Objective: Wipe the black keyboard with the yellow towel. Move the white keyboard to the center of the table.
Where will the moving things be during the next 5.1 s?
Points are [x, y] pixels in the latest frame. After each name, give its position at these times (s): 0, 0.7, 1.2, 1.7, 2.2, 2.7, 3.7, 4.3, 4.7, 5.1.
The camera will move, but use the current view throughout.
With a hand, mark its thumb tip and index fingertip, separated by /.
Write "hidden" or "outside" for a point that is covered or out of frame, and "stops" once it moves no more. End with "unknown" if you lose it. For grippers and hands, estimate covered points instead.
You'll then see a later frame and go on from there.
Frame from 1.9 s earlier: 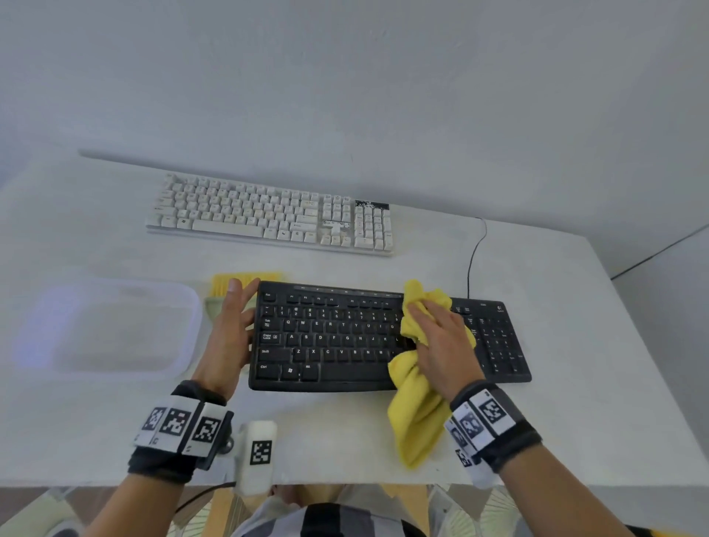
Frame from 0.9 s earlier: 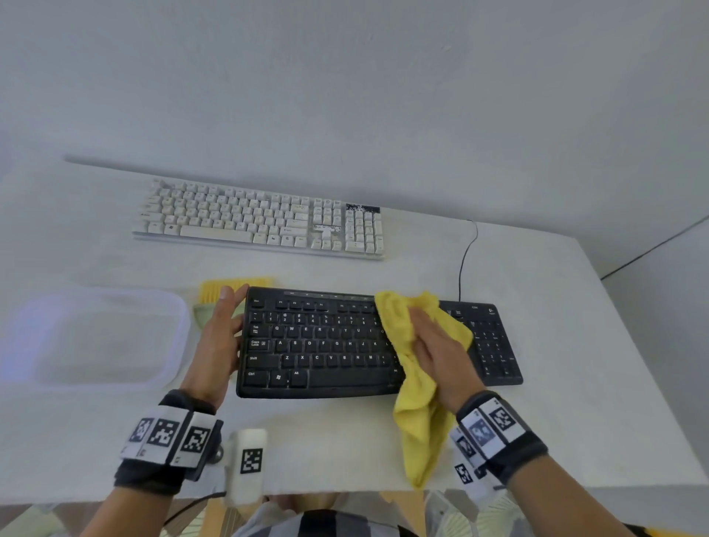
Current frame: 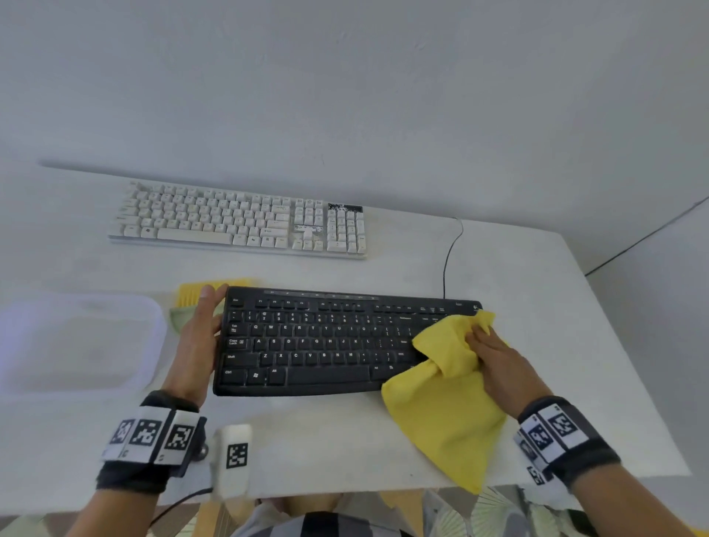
black keyboard: [357, 343] [410, 346] [410, 346] [410, 346] [410, 346] [402, 343] [502, 257] [482, 247] stops
yellow towel: [446, 393] [570, 376] [427, 333] [196, 332] [178, 337] [193, 353] stops
left hand: [211, 281]/[238, 279] [274, 286]/[289, 294] [420, 400]/[387, 303] [186, 363]/[178, 355] [234, 350]/[239, 338] [292, 344]/[267, 322] [460, 243]/[419, 236] [414, 241]/[401, 229] [279, 229]/[270, 226] [170, 209]/[129, 198]
right hand: [487, 361]/[466, 329] [607, 346]/[582, 341] [465, 324]/[453, 299] [219, 349]/[224, 322] [279, 356]/[272, 338] [493, 343]/[500, 319] [576, 257]/[574, 247] [559, 249]/[554, 241] [451, 242]/[441, 225] [347, 229]/[350, 210]

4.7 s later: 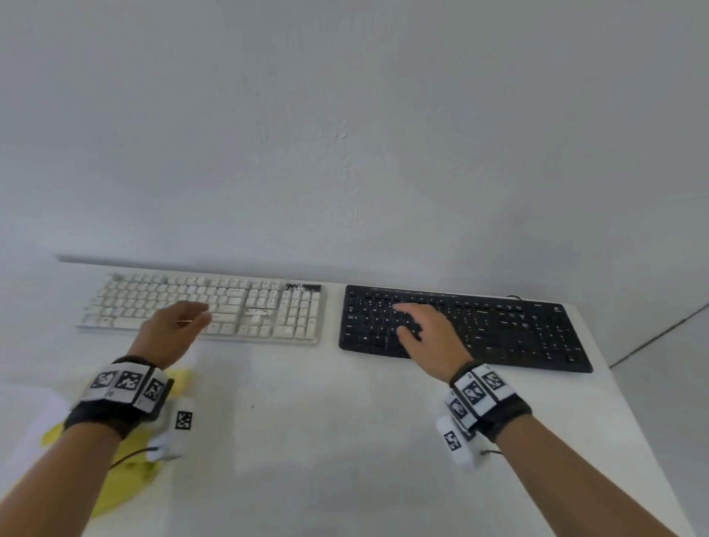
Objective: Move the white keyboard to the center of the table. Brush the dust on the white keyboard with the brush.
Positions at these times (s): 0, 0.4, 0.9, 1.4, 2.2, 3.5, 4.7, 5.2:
yellow towel: [124, 471] [124, 471] [124, 471] [124, 471] [124, 471] outside [68, 435] [122, 438]
white keyboard: [205, 307] [205, 307] [210, 308] [250, 299] [330, 519] [322, 515] stops
green brush with yellow bristles: [177, 380] [177, 380] [177, 380] [177, 380] [177, 380] [149, 396] [249, 331] [307, 380]
left hand: [213, 320]/[210, 315] [131, 298]/[102, 289] [137, 301]/[100, 287] [129, 274]/[113, 258] outside/[169, 486] outside [30, 497]/[43, 459] outside
right hand: [400, 329]/[392, 309] [294, 313]/[304, 291] [281, 307]/[299, 292] [359, 306]/[368, 278] outside/[478, 497] [138, 470]/[99, 473] [170, 400]/[170, 380] [270, 377]/[272, 370]

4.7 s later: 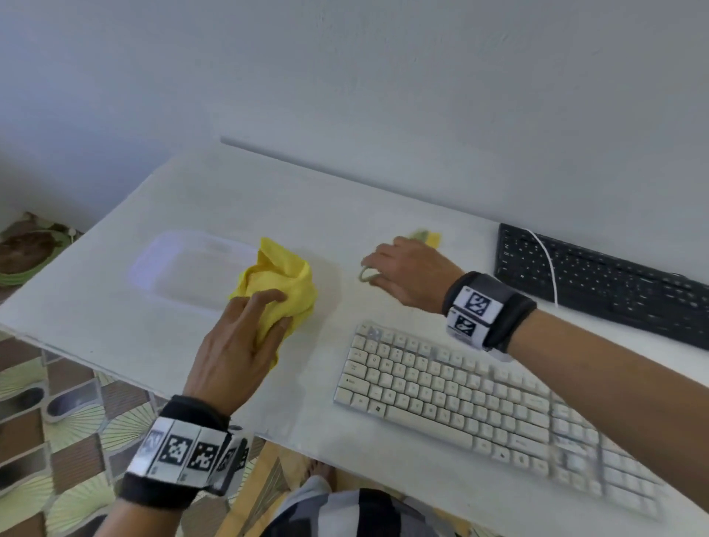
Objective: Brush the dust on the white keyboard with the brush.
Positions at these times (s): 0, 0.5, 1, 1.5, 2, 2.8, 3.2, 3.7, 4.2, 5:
yellow towel: [277, 290] [300, 309] stops
green brush with yellow bristles: [419, 242] [468, 300] hidden hidden hidden hidden hidden hidden hidden hidden
left hand: [290, 323]/[284, 300] [312, 374]/[312, 379] unknown
right hand: [369, 283]/[367, 266] [468, 284]/[463, 279] unknown

